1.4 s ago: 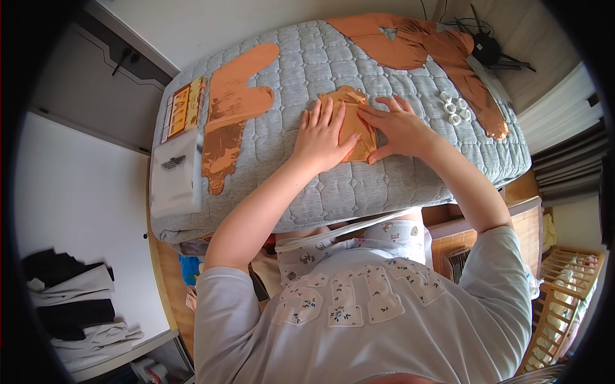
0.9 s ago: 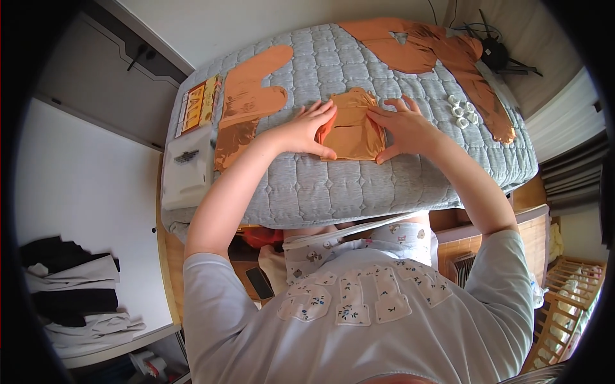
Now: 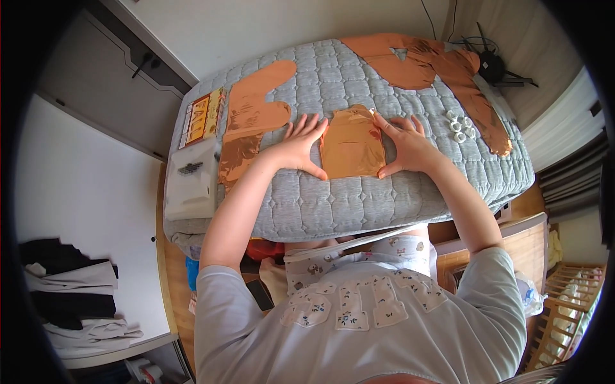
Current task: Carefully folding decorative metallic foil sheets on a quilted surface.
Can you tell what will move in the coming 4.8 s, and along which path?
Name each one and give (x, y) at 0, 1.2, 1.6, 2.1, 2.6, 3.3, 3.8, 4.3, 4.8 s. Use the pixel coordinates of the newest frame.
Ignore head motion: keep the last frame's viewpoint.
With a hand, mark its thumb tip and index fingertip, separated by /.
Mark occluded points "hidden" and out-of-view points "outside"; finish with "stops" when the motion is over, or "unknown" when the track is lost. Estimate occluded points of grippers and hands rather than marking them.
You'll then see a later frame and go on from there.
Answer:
left hand: (324, 181)/(322, 120) (374, 167)/(367, 131) stops
right hand: (383, 181)/(375, 114) (384, 158)/(378, 122) (392, 136)/(383, 127) (394, 134)/(382, 125) (393, 138)/(384, 126) (394, 133)/(381, 122) (394, 137)/(379, 127) (388, 160)/(377, 151) (391, 165)/(383, 155)

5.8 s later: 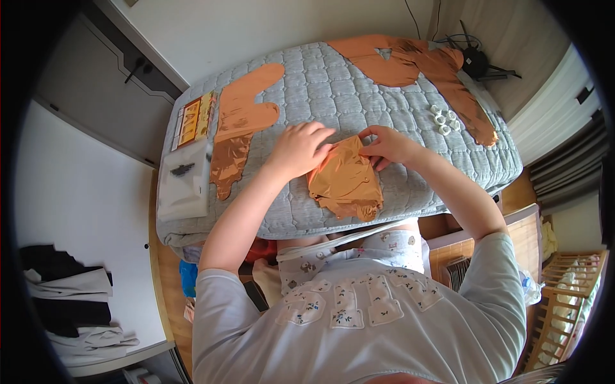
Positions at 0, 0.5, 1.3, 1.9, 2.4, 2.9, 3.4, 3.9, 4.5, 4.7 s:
left hand: (326, 149)/(331, 131) (346, 168)/(356, 141) unknown
right hand: (360, 151)/(359, 143) (370, 150)/(367, 142) (362, 157)/(355, 148) (363, 160)/(356, 152) (363, 163)/(357, 155) (366, 162)/(362, 156) (369, 170)/(362, 159) (369, 171)/(361, 161) (369, 180)/(361, 163) (371, 183)/(363, 169)

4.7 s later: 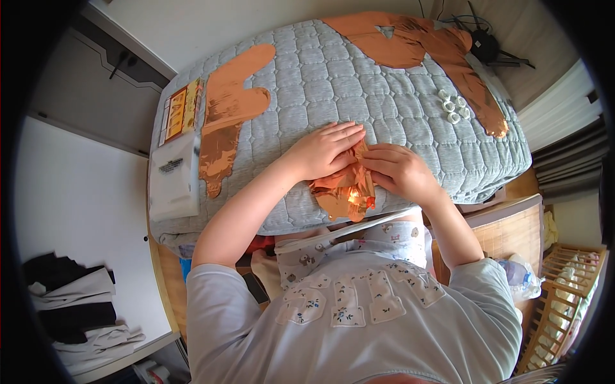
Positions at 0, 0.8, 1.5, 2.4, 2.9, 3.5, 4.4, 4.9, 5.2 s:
left hand: (351, 157)/(365, 132) (350, 173)/(360, 124) (349, 172)/(359, 121) (351, 168)/(357, 117) (352, 169)/(359, 118) (351, 163)/(359, 124) (347, 158)/(359, 122) (349, 157)/(360, 122) (349, 158)/(360, 128)
right hand: (373, 176)/(364, 161) (377, 182)/(368, 174) (370, 163)/(368, 153) (371, 135)/(364, 128) (374, 158)/(361, 148) (373, 164)/(363, 153) (380, 155)/(365, 139) (369, 154)/(362, 146) (370, 158)/(362, 149)

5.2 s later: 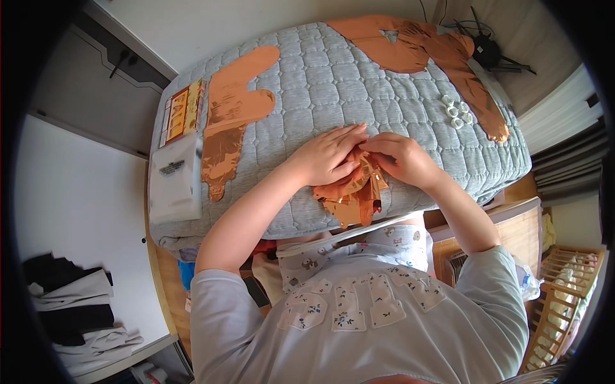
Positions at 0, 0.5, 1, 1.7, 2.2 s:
right hand: (375, 162)/(367, 153) (373, 166)/(369, 158) (377, 182)/(369, 168) (373, 177)/(374, 171) (368, 166)/(373, 156)

